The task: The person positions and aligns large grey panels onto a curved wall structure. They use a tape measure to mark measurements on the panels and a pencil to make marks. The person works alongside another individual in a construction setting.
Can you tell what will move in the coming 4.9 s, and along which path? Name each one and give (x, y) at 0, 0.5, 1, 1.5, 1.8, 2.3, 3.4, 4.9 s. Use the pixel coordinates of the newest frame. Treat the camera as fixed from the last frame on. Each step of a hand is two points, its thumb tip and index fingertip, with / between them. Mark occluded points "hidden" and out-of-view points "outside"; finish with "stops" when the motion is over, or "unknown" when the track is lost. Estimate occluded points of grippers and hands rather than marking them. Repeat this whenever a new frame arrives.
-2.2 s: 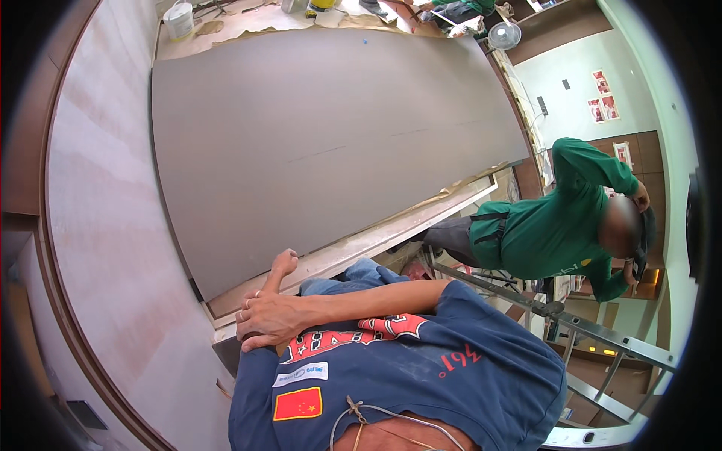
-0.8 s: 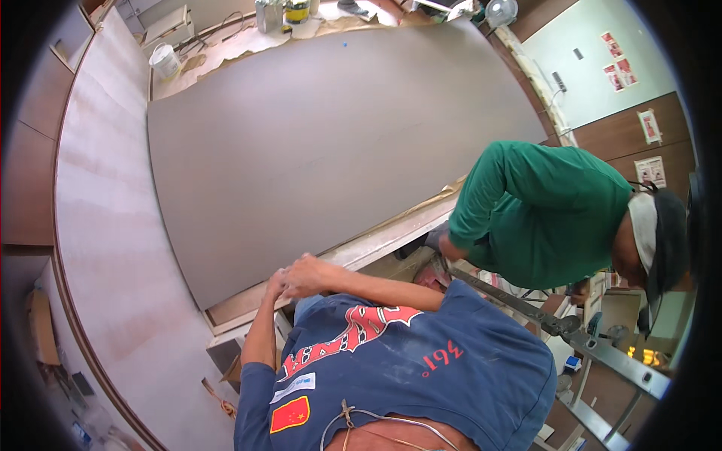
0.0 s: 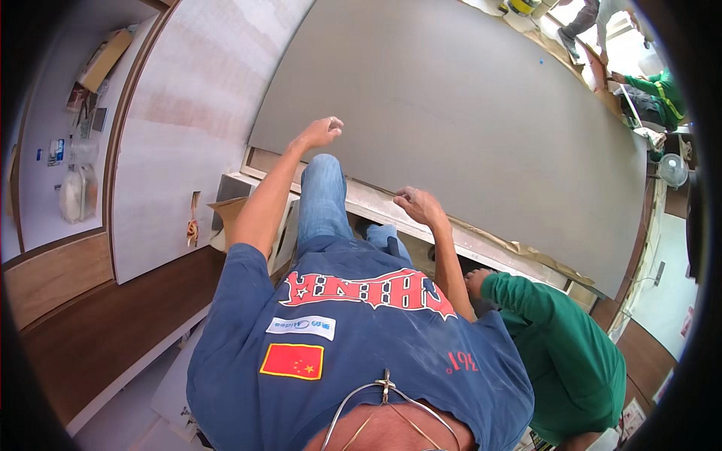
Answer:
left hand: (336, 129)/(337, 123) (341, 155)/(341, 152) (404, 142)/(406, 140) (386, 110)/(387, 107) (434, 78)/(436, 74) (441, 50)/(442, 40) (442, 56)/(443, 44) (446, 56)/(447, 47)
right hand: (398, 199)/(400, 197) (440, 199)/(440, 198) (430, 209)/(433, 206) (433, 170)/(436, 170) (466, 154)/(475, 153) (492, 97)/(506, 95) (474, 93)/(502, 100) (508, 17)/(509, 10)

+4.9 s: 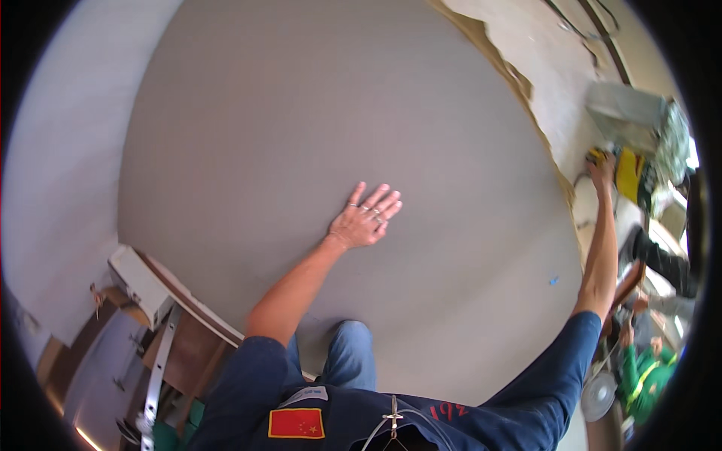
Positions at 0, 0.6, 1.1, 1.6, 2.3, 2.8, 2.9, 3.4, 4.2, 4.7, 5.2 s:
yellow and black tape measure: (597, 158) (449, 212) (448, 211) (458, 191) (195, 231) stops
left hand: (382, 222)/(398, 202) (391, 221)/(404, 201) (394, 216)/(407, 197) (277, 269)/(271, 259) (187, 373)/(187, 377) (183, 370)/(184, 373) (184, 372)/(184, 376) (180, 367)/(178, 372) (181, 368)/(177, 373) (182, 356)/(182, 358) (197, 311)/(205, 309)
right hand: (587, 158)/(601, 147) (445, 201)/(476, 194) (445, 194)/(477, 191) (442, 172)/(473, 167) (200, 232)/(200, 207) stops

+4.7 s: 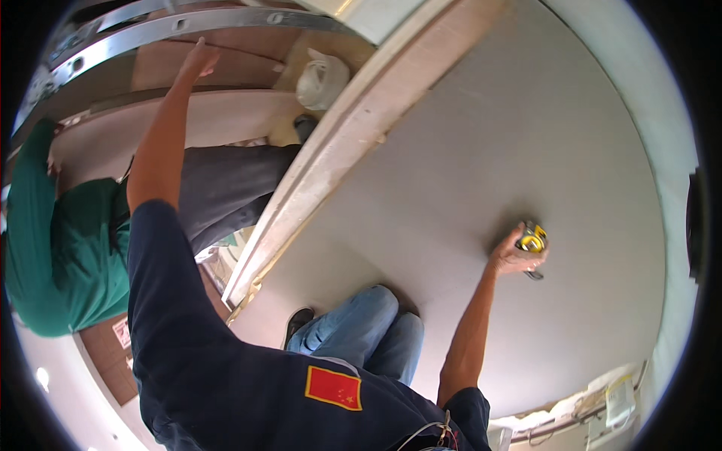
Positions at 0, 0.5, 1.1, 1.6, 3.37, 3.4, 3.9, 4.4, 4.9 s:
yellow and black tape measure: (532, 239) (533, 242) (534, 244) (526, 247) hidden hidden (379, 356) (390, 363) (354, 219)
left hand: (227, 48)/(219, 45) (343, 87)/(343, 95) (350, 88)/(352, 96) (357, 94)/(353, 87) (259, 210)/(276, 207) (265, 210)/(283, 205) (366, 326)/(377, 318) (325, 228)/(344, 229) (325, 229)/(332, 225)
right hand: (521, 222)/(547, 242) (524, 224)/(548, 244) (527, 226)/(551, 245) (510, 235)/(531, 242) (397, 383)/(404, 375) (397, 381)/(404, 374) (370, 352)/(378, 346) (389, 355)/(400, 347) (344, 224)/(354, 210)

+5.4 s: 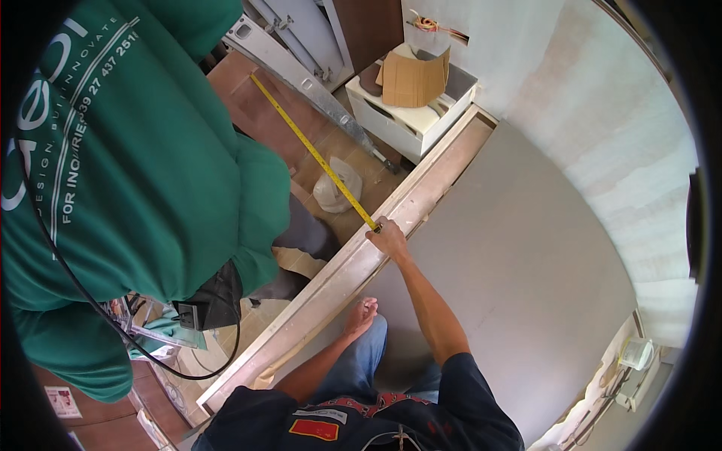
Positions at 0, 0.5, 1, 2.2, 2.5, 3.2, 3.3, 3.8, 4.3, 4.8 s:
yellow and black tape measure: (377, 228) (410, 277) (459, 411) (445, 420) (433, 399) (419, 382) (415, 382) (410, 393) (433, 402) (456, 407)
left hand: (376, 304)/(374, 299) (380, 297)/(379, 293) (395, 302)/(402, 298) (418, 397)/(424, 389) (429, 398)/(432, 386) (414, 383)/(416, 368) (410, 380)/(412, 366) (378, 363)/(379, 352) (359, 334)/(362, 324) (374, 317)/(376, 311)
right hand: (368, 234)/(378, 226) (399, 283)/(406, 275) (449, 413)/(457, 401) (438, 419)/(466, 402) (421, 403)/(448, 380) (407, 392)/(417, 363) (404, 392)/(411, 362) (407, 397)/(410, 376) (439, 397)/(445, 384) (454, 406)/(462, 391)

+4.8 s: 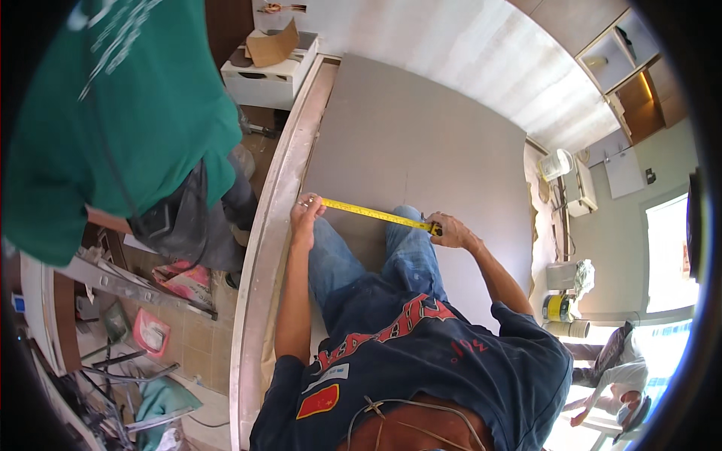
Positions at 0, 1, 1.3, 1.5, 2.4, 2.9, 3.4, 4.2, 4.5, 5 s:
yellow and black tape measure: (434, 229) (453, 154) (438, 118) (430, 114) (423, 176) (417, 163) (422, 108) (419, 99) (438, 106) (461, 118)
left hand: (317, 198)/(315, 196) (357, 107)/(350, 98) (352, 112)/(346, 101) (353, 113)/(347, 101) (350, 113)/(346, 101) (358, 113)/(353, 101) (359, 117)/(352, 105) (356, 116)/(349, 104) (354, 116)/(348, 103) (349, 110)/(346, 98)
right hand: (434, 238)/(429, 224) (452, 155)/(451, 150) (437, 120)/(436, 116) (428, 116)/(428, 111) (417, 172)/(421, 176) (414, 163)/(416, 161) (422, 110)/(421, 106) (420, 101)/(418, 97) (438, 109)/(435, 103) (461, 120)/(454, 111)

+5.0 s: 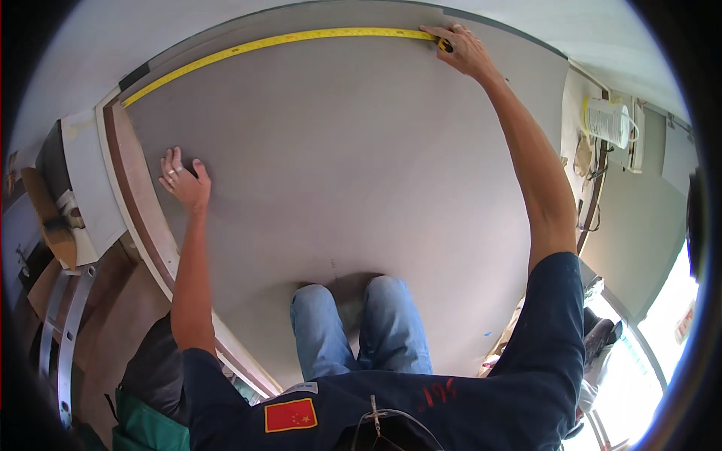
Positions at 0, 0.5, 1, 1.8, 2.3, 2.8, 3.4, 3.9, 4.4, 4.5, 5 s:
yellow and black tape measure: (444, 44) (452, 44) (467, 48) (467, 48) (471, 51) (469, 53) (471, 49) (466, 44) stops
left hand: (196, 157)/(176, 144) (231, 65)/(209, 48) stops
right hand: (444, 49)/(425, 28) (444, 48)/(437, 26) (455, 47)/(453, 28) (458, 46)/(460, 30) (460, 49)/(467, 30) (467, 62)/(471, 35) (472, 55)/(476, 33) (474, 42)/(479, 20) (616, 376)/(631, 339) (621, 314)/(632, 269) (424, 38)/(425, 35)

